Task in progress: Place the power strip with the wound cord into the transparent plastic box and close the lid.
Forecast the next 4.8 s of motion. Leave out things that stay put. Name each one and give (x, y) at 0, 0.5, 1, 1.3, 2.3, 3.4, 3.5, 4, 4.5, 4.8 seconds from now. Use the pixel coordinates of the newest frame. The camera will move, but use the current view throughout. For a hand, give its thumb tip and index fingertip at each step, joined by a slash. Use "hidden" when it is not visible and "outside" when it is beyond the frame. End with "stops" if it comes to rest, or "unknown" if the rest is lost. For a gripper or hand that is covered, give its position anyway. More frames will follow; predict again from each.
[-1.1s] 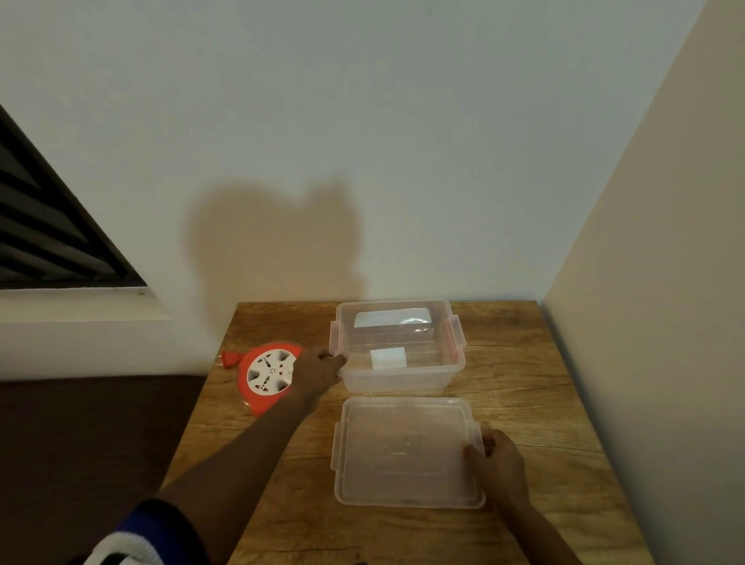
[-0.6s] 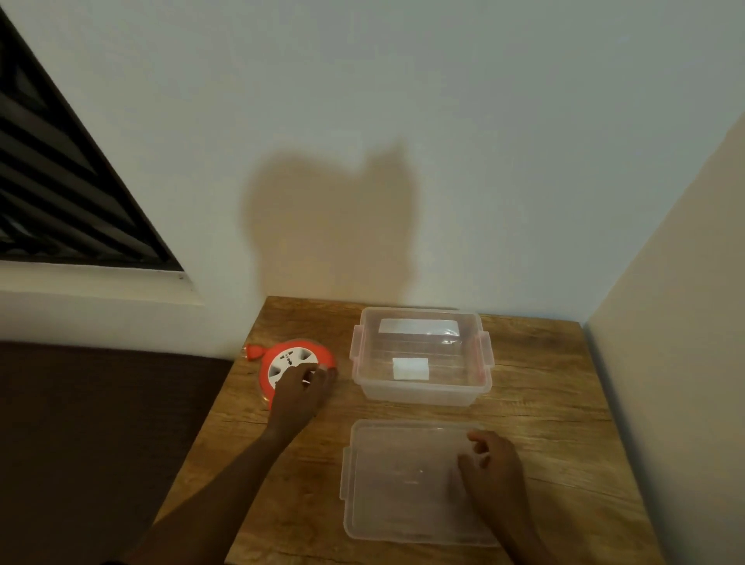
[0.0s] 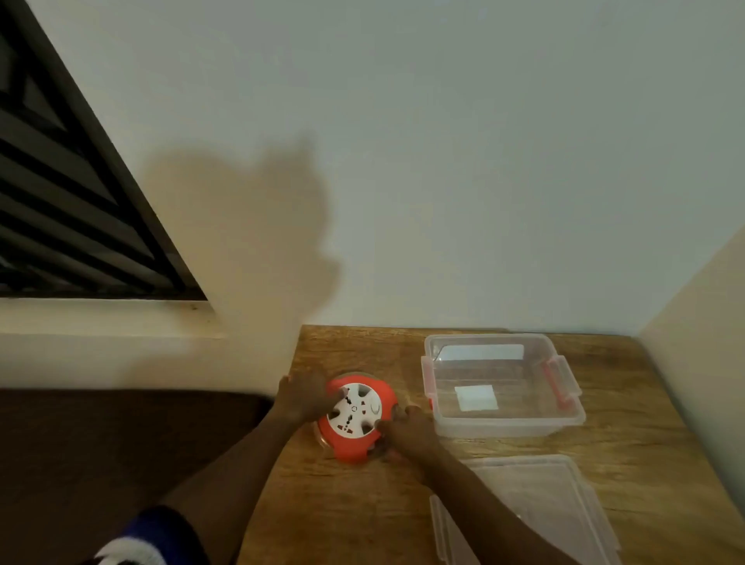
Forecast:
round red and white power strip reel: (355, 412) (352, 392) (492, 345) (519, 375) (503, 389) stops
transparent plastic lid: (523, 516) (523, 516) (523, 516) (523, 516) (523, 516) (537, 344) (528, 334) (503, 377) stops
left hand: (346, 388)/(327, 379) (332, 377)/(328, 370) (459, 326)/(447, 308) (494, 367)/(502, 357) (446, 440)/(447, 439) (426, 313)/(455, 330) (429, 315)/(441, 320) (428, 388)/(431, 354) (431, 387)/(437, 360) (439, 383)/(432, 355)
right hand: (373, 424)/(387, 417) (370, 395)/(383, 368) (529, 343)/(535, 320) (555, 366)/(550, 357) (614, 446)/(616, 438) (661, 346)/(640, 339) (657, 328)/(630, 338) (579, 389)/(580, 374) (580, 393)/(576, 386) (577, 397)/(569, 390)

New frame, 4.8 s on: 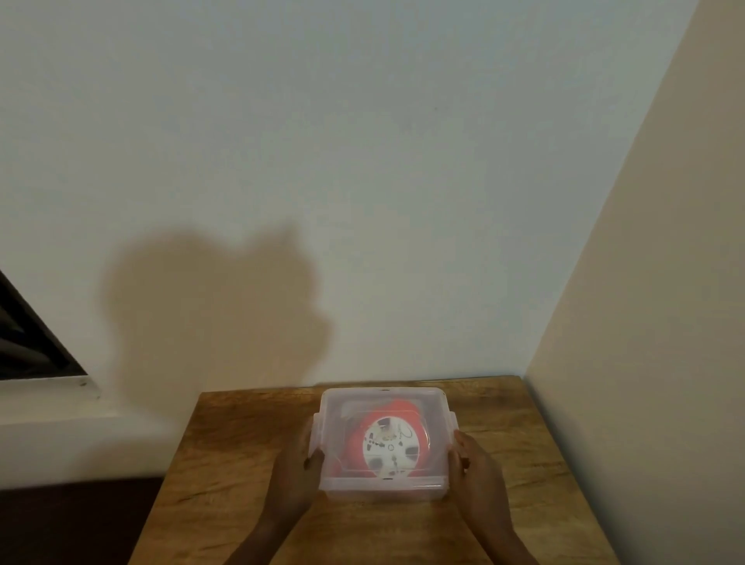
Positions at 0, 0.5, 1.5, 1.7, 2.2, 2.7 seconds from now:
round red and white power strip reel: (389, 444) (389, 444) (389, 444) (389, 444) (389, 444) (420, 425)
transparent plastic lid: (385, 433) (384, 433) (382, 433) (383, 433) (384, 434) (419, 415)
transparent plastic box with red latches: (385, 446) (385, 446) (385, 446) (385, 446) (385, 446) (418, 427)
left hand: (322, 444)/(317, 414) (321, 448)/(319, 435) (321, 450)/(304, 428) (322, 449)/(323, 436) (324, 454)/(331, 459) (358, 428)/(368, 408)
right hand: (448, 445)/(442, 438) (451, 444)/(469, 429) (451, 436)/(449, 424) (450, 436)/(449, 425) (448, 436)/(447, 423) (484, 431)/(476, 410)

